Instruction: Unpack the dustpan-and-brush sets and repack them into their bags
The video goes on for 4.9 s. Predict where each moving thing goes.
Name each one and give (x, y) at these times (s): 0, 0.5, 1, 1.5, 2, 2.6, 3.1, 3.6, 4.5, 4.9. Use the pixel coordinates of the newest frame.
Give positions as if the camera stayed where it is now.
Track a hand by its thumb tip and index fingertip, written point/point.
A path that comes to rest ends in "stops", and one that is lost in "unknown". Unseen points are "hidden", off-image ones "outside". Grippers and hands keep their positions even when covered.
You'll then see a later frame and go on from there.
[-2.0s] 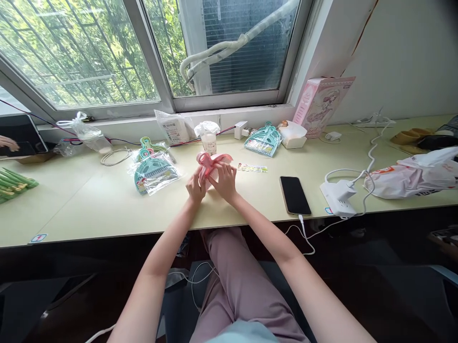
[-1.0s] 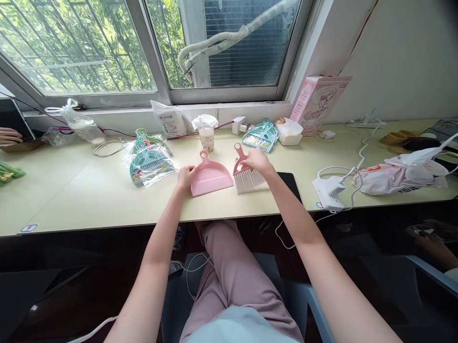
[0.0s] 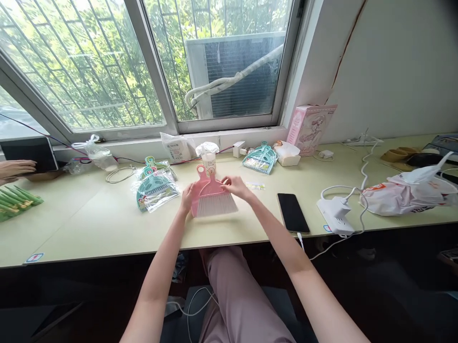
pink dustpan: (203, 192) (212, 195) (212, 200) (214, 193) (205, 185) (208, 187) (212, 186) (208, 180) (205, 192) (206, 194)
pink hand brush: (215, 196) (212, 198) (212, 202) (214, 196) (206, 187) (209, 189) (212, 187) (208, 181) (206, 193) (206, 195)
printed paper label strip: (256, 186) (256, 186) (256, 186) (256, 186) (250, 184) (233, 176) (214, 196) (212, 187) (213, 195) (213, 196)
left hand: (196, 183)/(200, 183) (205, 187)/(207, 184) (207, 189)/(207, 187) (208, 190)/(208, 189) (198, 184)/(197, 181) (201, 185)/(201, 182) (210, 193)/(206, 185) (206, 190)/(200, 178) (180, 190)/(176, 184) (190, 190)/(183, 184)
right hand: (221, 187)/(221, 185) (216, 185)/(212, 183) (215, 186)/(212, 185) (229, 176)/(227, 177) (253, 185)/(259, 182) (234, 176)/(234, 179) (219, 189)/(221, 189) (215, 186)/(217, 183) (213, 194)/(215, 191) (213, 195)/(215, 192)

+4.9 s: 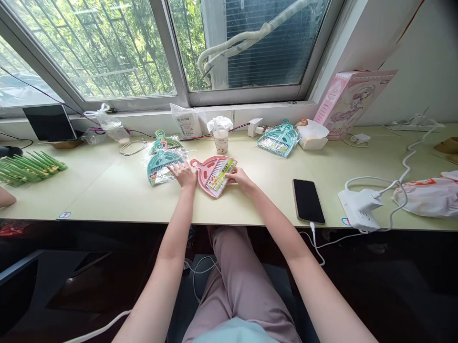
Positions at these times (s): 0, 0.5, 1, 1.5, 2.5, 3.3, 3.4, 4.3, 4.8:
pink dustpan: (214, 173) (216, 174) (218, 172) (219, 172) (217, 175) (221, 159) (224, 156) (224, 160) (228, 158)
pink hand brush: (215, 174) (217, 175) (219, 173) (219, 173) (218, 176) (221, 160) (224, 158) (224, 162) (229, 159)
printed paper label strip: (223, 176) (224, 177) (227, 173) (228, 175) (225, 176) (227, 165) (229, 163) (229, 168) (232, 165)
clear plastic bag: (168, 163) (169, 160) (173, 151) (180, 155) (199, 157) (216, 154) (219, 154) (222, 159) (225, 156)
left hand: (198, 168)/(191, 161) (188, 165)/(191, 163) (186, 161)/(188, 158) (189, 162)/(192, 160) (202, 164)/(205, 160) (209, 161)/(214, 157) (216, 166)/(220, 162) (222, 174)/(220, 163) (218, 166)/(217, 160)
right hand: (222, 175)/(225, 171) (225, 175)/(226, 171) (228, 173)/(228, 169) (229, 174)/(230, 170) (225, 175)/(227, 171) (227, 165)/(230, 165) (229, 163)/(233, 163) (228, 169)/(232, 162) (232, 163)/(238, 162)

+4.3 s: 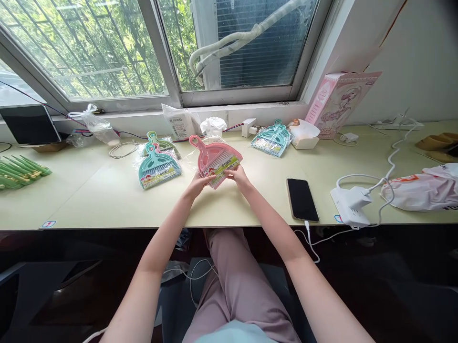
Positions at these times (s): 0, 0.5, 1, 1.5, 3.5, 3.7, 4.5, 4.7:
pink dustpan: (218, 161) (222, 159) (219, 158) (219, 159) (202, 157) (200, 157) (216, 165) (217, 166)
pink hand brush: (218, 163) (223, 161) (220, 160) (219, 161) (203, 158) (201, 159) (216, 167) (218, 168)
printed paper label strip: (223, 170) (226, 166) (224, 166) (225, 169) (207, 163) (205, 164) (218, 173) (219, 175)
clear plastic bag: (215, 160) (219, 158) (219, 159) (219, 161) (203, 159) (201, 160) (215, 167) (217, 168)
left hand: (216, 176)/(214, 164) (212, 168)/(211, 162) (216, 169)/(214, 163) (218, 173)/(216, 163) (198, 170)/(198, 166) (196, 172)/(196, 167) (212, 182)/(211, 163) (213, 178)/(210, 162)
right hand: (222, 170)/(226, 163) (226, 164)/(232, 163) (226, 164)/(231, 162) (226, 166)/(229, 164) (233, 161)/(228, 155) (231, 162)/(223, 158) (231, 164)/(233, 154) (232, 166)/(231, 164)

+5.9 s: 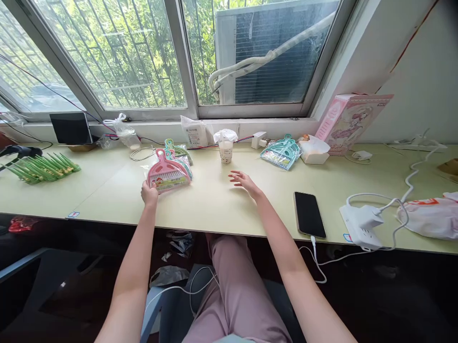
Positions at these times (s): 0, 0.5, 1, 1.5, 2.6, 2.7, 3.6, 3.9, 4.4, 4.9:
teal dustpan: (281, 152) (281, 152) (280, 150) (273, 142) (220, 162) (224, 164) (233, 162) (230, 164) (221, 164) (231, 170)
teal hand brush: (281, 153) (281, 153) (278, 152) (272, 144) (220, 164) (224, 166) (234, 163) (230, 165) (222, 166) (232, 169)
printed paper label strip: (278, 159) (278, 159) (275, 158) (270, 152) (222, 170) (225, 173) (238, 171) (234, 171) (278, 177) (295, 176)
clear plastic bag: (281, 152) (281, 152) (279, 151) (273, 142) (219, 160) (220, 160) (173, 164) (179, 162) stops
right hand: (233, 175)/(230, 172) (242, 175)/(240, 170) (288, 159)/(292, 160) (291, 152)/(288, 149) (232, 171)/(235, 171) (232, 172)/(236, 172) (243, 171)/(246, 168) (239, 171)/(242, 168) (283, 170)/(272, 167) (228, 176)/(230, 175)

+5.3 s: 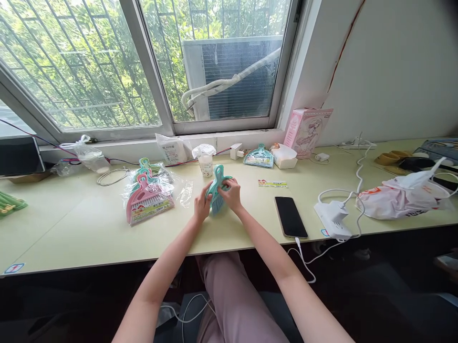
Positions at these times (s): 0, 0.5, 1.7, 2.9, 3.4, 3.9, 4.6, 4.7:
teal dustpan: (216, 189) (211, 200) (212, 202) (217, 195) (216, 195) (203, 183) stops
teal hand brush: (218, 189) (251, 193) (248, 199) (217, 197) (216, 196) (204, 185) stops
printed paper label strip: (273, 184) (273, 184) (273, 184) (273, 184) (273, 184) (263, 185) (244, 192) (243, 193)
left hand: (212, 192)/(211, 182) (204, 190)/(203, 195) (202, 194)/(200, 196) (208, 187)/(209, 185) (209, 189)/(209, 186) (195, 185)/(194, 183) stops
right hand: (218, 187)/(220, 187) (245, 183)/(247, 183) (254, 187)/(254, 187) (221, 184)/(220, 183) (220, 183)/(221, 185) (244, 186)/(248, 187) (242, 193)/(244, 189) (241, 194)/(243, 188)

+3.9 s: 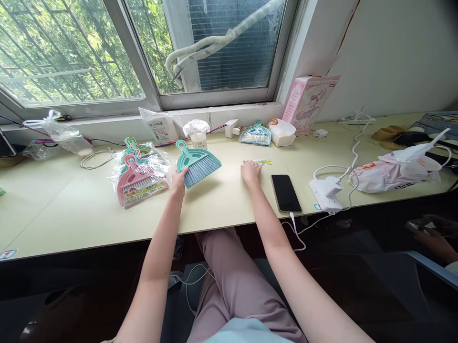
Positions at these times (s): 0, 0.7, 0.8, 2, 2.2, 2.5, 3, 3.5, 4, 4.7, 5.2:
teal dustpan: (196, 164) (196, 166) (196, 166) (213, 174) (214, 173) (208, 165) (204, 161) (207, 160) (209, 169) (206, 174) (206, 170)
teal hand brush: (198, 166) (197, 167) (197, 168) (213, 176) (214, 175) (208, 167) (205, 162) (208, 162) (210, 170) (207, 175) (207, 171)
printed paper label strip: (260, 163) (239, 171) (239, 172) (211, 185) (212, 185) (209, 176) (209, 169) (210, 168) (214, 175) (212, 179) (210, 176)
clear plastic bag: (148, 166) (148, 166) (148, 166) (148, 166) (148, 166) (148, 166) (148, 166) (148, 166) (155, 168) (161, 164) (189, 158)
left hand: (188, 166)/(186, 164) (187, 168)/(185, 166) (188, 168)/(185, 166) (200, 167)/(204, 174) (204, 169)/(208, 173) (204, 172)/(201, 167) (200, 168)/(194, 163) (191, 163)/(187, 159) (183, 171)/(180, 169) (181, 169)/(182, 167) (198, 172)/(201, 172)
right hand: (240, 166)/(243, 166) (237, 173)/(239, 169) (237, 173)/(238, 168) (206, 187)/(202, 176) (207, 183)/(207, 174) (212, 168)/(216, 168) (217, 164)/(224, 164) (213, 166)/(215, 166) (218, 171)/(218, 168) (214, 175)/(215, 171) (211, 172)/(213, 169)

